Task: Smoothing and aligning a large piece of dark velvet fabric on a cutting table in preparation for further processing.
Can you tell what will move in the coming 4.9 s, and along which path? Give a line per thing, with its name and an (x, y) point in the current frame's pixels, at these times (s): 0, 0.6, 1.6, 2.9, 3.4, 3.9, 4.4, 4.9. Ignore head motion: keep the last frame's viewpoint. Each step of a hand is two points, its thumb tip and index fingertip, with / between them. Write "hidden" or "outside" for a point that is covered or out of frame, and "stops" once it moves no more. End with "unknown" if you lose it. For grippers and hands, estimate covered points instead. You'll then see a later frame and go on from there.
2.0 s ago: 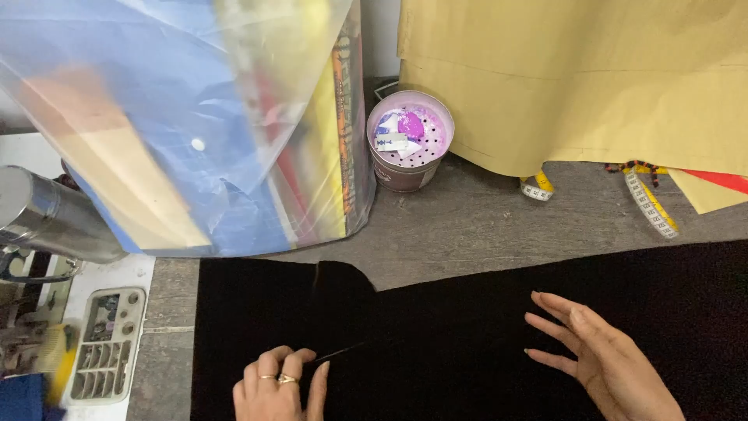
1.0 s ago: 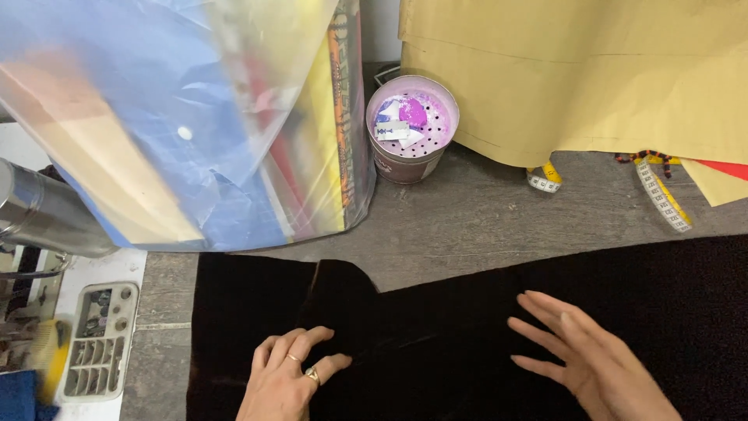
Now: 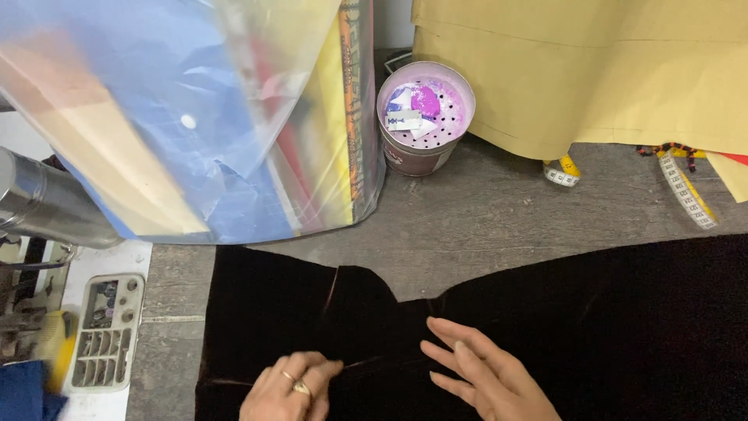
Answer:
dark velvet fabric: (520, 345) (525, 344) (526, 351) (481, 362) (516, 352) (518, 354) (536, 349) (538, 345)
left hand: (322, 370)/(339, 358) (280, 328)/(264, 351) (353, 384)/(338, 367) (363, 420)/(345, 414) (241, 303)/(229, 313) (208, 304)/(198, 322) (332, 276)/(324, 258) (327, 260)/(320, 261)
right hand: (459, 346)/(431, 323) (463, 353)/(435, 329) (432, 362)/(425, 332) (499, 362)/(500, 362) (401, 365)/(392, 342) (395, 365)/(383, 336) (419, 305)/(420, 295) (419, 292)/(424, 296)

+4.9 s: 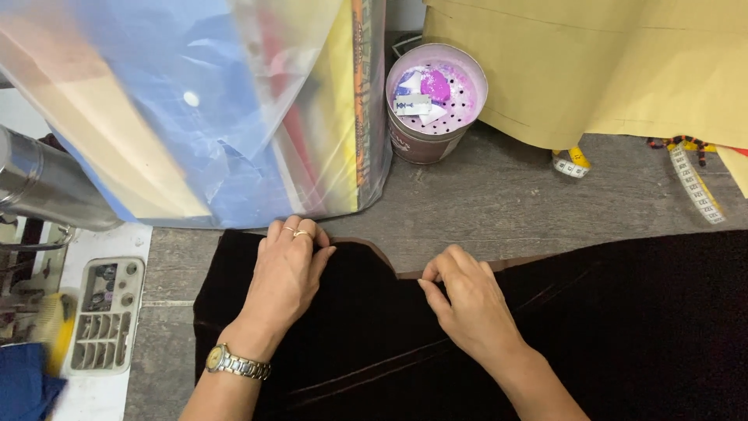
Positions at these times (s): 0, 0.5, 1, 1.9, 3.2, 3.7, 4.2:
dark velvet fabric: (543, 339) (545, 341) (549, 342) (553, 344) (523, 345) stops
left hand: (331, 250)/(323, 251) (329, 243)/(321, 244) (369, 258)/(361, 245) (357, 281)/(383, 264) (249, 344)/(235, 308) (262, 344)/(267, 314) (241, 359)/(246, 348)
right hand: (424, 284)/(428, 288) (421, 278)/(425, 283) (421, 280)/(425, 283) (421, 277)/(425, 282) (331, 332)/(338, 275) (331, 335)/(324, 283) (333, 334)/(321, 293)

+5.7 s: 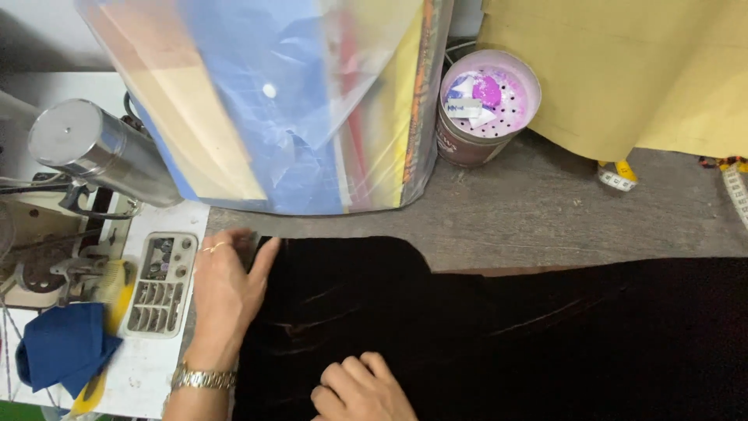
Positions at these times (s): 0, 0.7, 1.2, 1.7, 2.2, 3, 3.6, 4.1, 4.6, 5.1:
dark velvet fabric: (549, 351) (552, 346) (558, 341) (516, 366) (532, 382) (557, 383) outside outside outside outside
left hand: (277, 241)/(250, 236) (277, 256)/(265, 257) (281, 260)/(273, 249) (277, 233)/(264, 222) (378, 298)/(382, 269) (386, 311)/(404, 277) (379, 381)/(387, 345) outside outside unknown
right hand: (304, 403)/(323, 403) (311, 392)/(331, 420) (410, 259)/(421, 236) (422, 234)/(426, 225) (515, 323)/(510, 312) (599, 329)/(597, 329) (721, 405)/(718, 400) outside outside outside

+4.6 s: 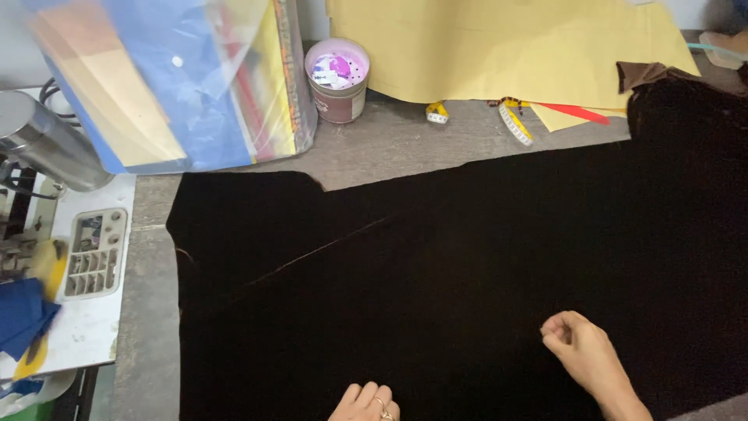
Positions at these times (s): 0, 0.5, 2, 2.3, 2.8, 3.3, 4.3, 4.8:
dark velvet fabric: (462, 292) (467, 293) (449, 282) (451, 281) (448, 273) (384, 316) (439, 328) (495, 299)
right hand: (550, 339)/(543, 338) (553, 341)/(549, 345) (413, 226)/(408, 220) (411, 225)/(406, 220) (415, 203)/(412, 200) (306, 219)/(302, 217) (427, 279)/(421, 272) (638, 297)/(638, 300)

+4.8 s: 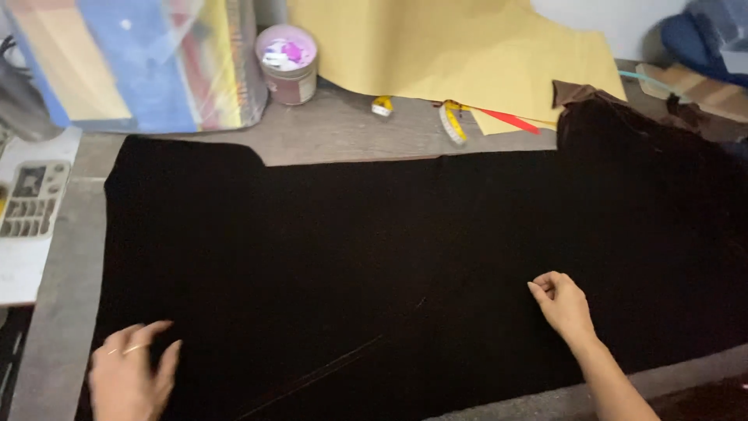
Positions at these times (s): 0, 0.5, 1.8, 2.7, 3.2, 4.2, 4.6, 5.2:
dark velvet fabric: (403, 275) (412, 265) (438, 236) (439, 230) (437, 228) (457, 223) (437, 225) (419, 261)
left hand: (176, 347)/(164, 325) (328, 247)/(335, 225) (347, 212)/(350, 190) (382, 197)/(391, 178) (386, 197)/(394, 171) (376, 196)/(382, 173) (377, 193)/(383, 170) (269, 290)/(271, 265)
right hand: (532, 285)/(534, 289) (491, 240)/(488, 233) (510, 179)/(499, 178) (472, 180)/(458, 175) (469, 174)/(457, 169) (571, 167)/(565, 161) (539, 156)/(540, 145) (522, 233)/(520, 227)

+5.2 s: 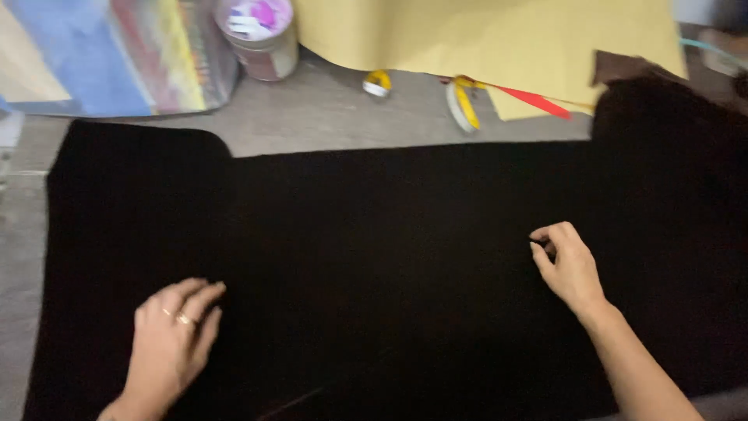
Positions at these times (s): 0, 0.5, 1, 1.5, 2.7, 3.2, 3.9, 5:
dark velvet fabric: (403, 281) (430, 281) (459, 280) (467, 284) (515, 287) (544, 274) (505, 236) (575, 215)
left hand: (222, 313)/(223, 285) (420, 419)/(419, 414) (489, 416)/(486, 400) (502, 402)/(491, 402) (500, 380)/(504, 334) (500, 347)/(505, 302) (501, 306)/(486, 278) (557, 178)/(549, 162)
right hand: (533, 248)/(531, 239) (636, 359)/(630, 359) (693, 362)/(695, 362) (699, 365)/(692, 365) outside (730, 282)/(729, 259) (687, 177)/(684, 165) (656, 123)/(661, 111)

